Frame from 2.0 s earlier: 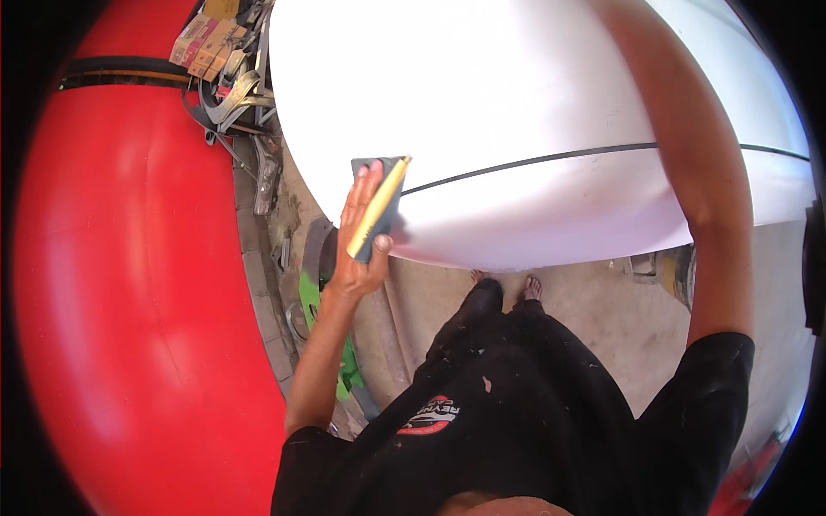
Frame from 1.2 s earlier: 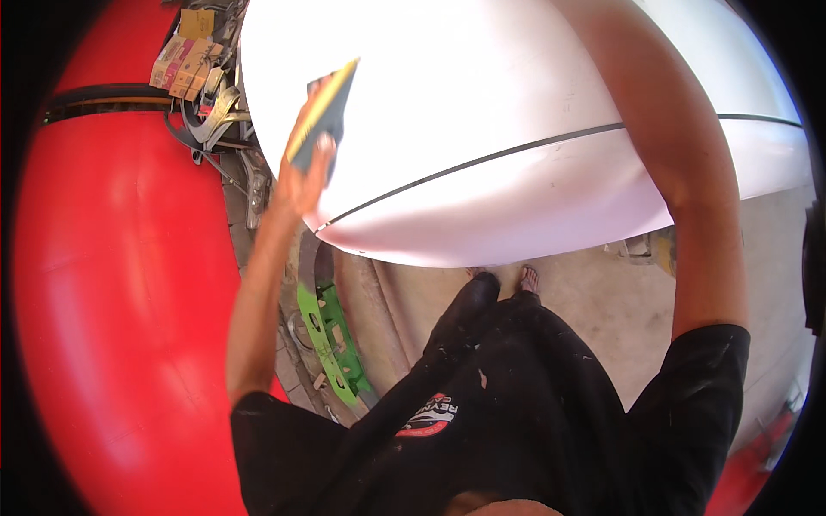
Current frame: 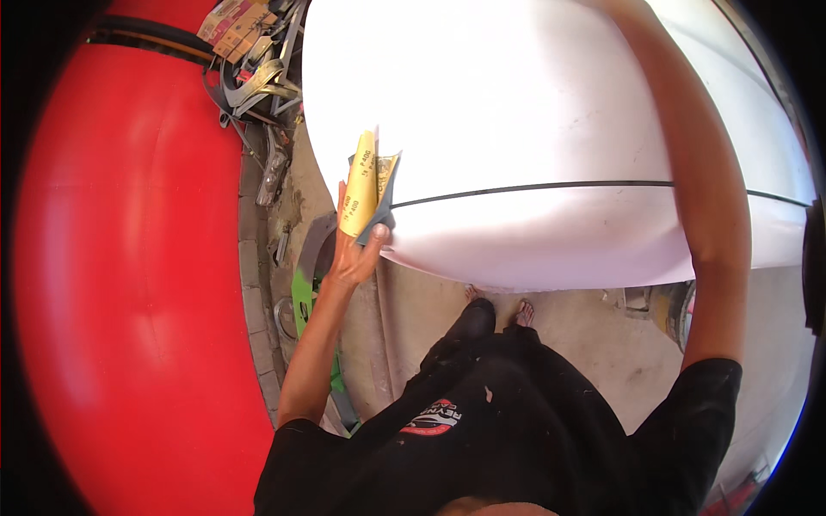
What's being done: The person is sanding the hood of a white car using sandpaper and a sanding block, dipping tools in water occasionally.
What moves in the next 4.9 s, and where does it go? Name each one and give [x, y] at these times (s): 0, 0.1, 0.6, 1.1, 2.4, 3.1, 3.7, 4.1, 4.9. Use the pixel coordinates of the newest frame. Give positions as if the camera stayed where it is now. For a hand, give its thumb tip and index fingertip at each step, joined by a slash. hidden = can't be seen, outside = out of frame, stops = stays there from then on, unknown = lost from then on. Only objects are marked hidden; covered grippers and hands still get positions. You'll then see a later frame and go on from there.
gray sandpaper with yellow backing: [370, 187] [343, 149] [359, 149] [296, 66] [300, 85] [305, 70] [302, 76] [315, 120] [430, 251]
left hand: [383, 212]/[363, 174] [354, 171]/[338, 150] [373, 167]/[366, 153] [329, 60]/[328, 64] [314, 90]/[318, 96] [327, 91]/[299, 105] [293, 99]/[309, 95] [282, 126]/[305, 124] [398, 237]/[415, 209]
right hand: outside outside outside outside outside outside outside [398, 43]/outside [420, 272]/[437, 256]

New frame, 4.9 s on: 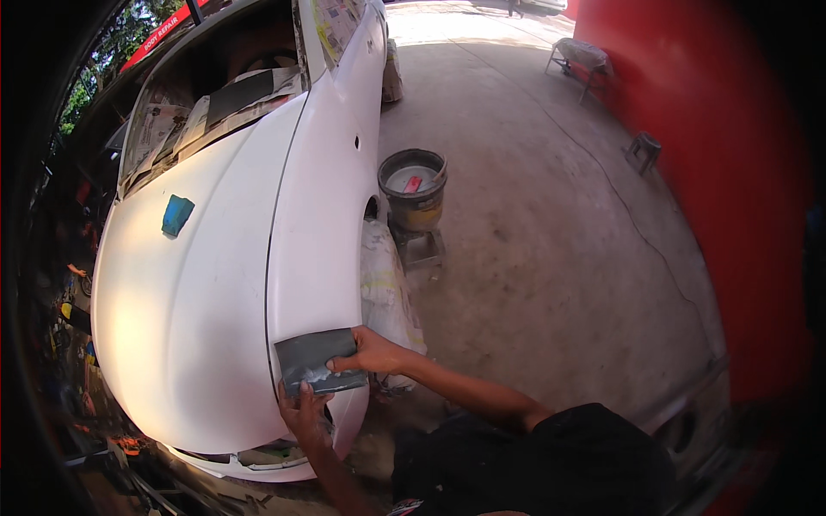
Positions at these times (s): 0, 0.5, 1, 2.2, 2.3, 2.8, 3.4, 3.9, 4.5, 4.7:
gray sandpaper with yellow backing: [319, 361] [283, 378] [282, 393] [288, 392] [287, 394] [275, 395] [279, 402] [273, 401] [285, 404] [287, 411]
left hand: [303, 382]/[291, 371] [245, 402]/[239, 393] [237, 420]/[238, 411] [243, 424]/[251, 418] [244, 431]/[251, 421] [251, 445]/[254, 437] [233, 443]/[232, 424] [231, 440]/[235, 426] [250, 446]/[256, 433] [251, 446]/[259, 437]
right hand: [330, 367]/[324, 358] [279, 394]/[284, 392] [273, 412]/[269, 390] [279, 417]/[268, 408] [273, 413]/[266, 407] [253, 413]/[257, 400] [256, 425]/[258, 402] [260, 423]/[262, 412] [269, 415]/[273, 411] [266, 421]/[268, 416]

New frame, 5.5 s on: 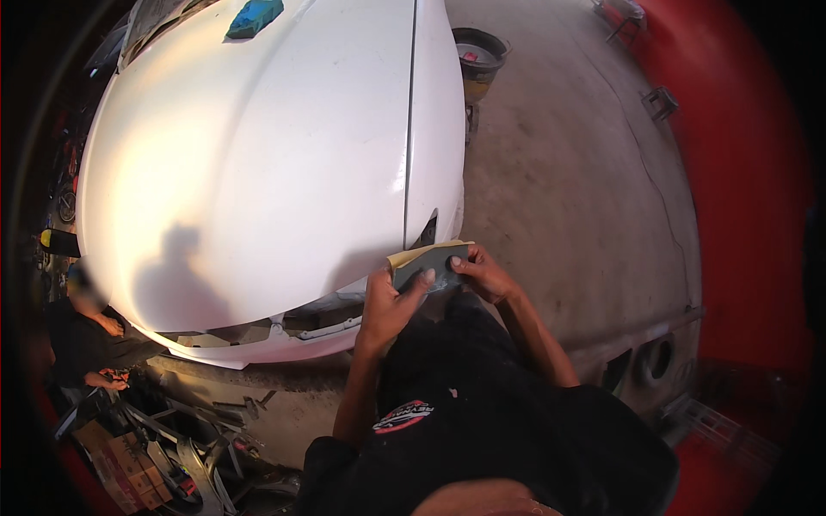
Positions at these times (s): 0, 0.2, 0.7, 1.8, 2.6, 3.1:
gray sandpaper with yellow backing: [430, 264] [462, 248] [529, 214] [540, 120] [513, 63] [456, 43]
blue sponge: [256, 17] [256, 17] [256, 17] [254, 15] [475, 74] [456, 57]
left hand: [429, 271]/[425, 262] [472, 258]/[460, 245] [333, 81]/[304, 75] [263, 5]/[240, 12] [473, 53]/[473, 65] outside
right hand: [450, 262]/[436, 259] [482, 241]/[470, 238] [552, 197]/[546, 195] [557, 117]/[551, 118] [537, 57]/[533, 60] [527, 64]/[522, 70]

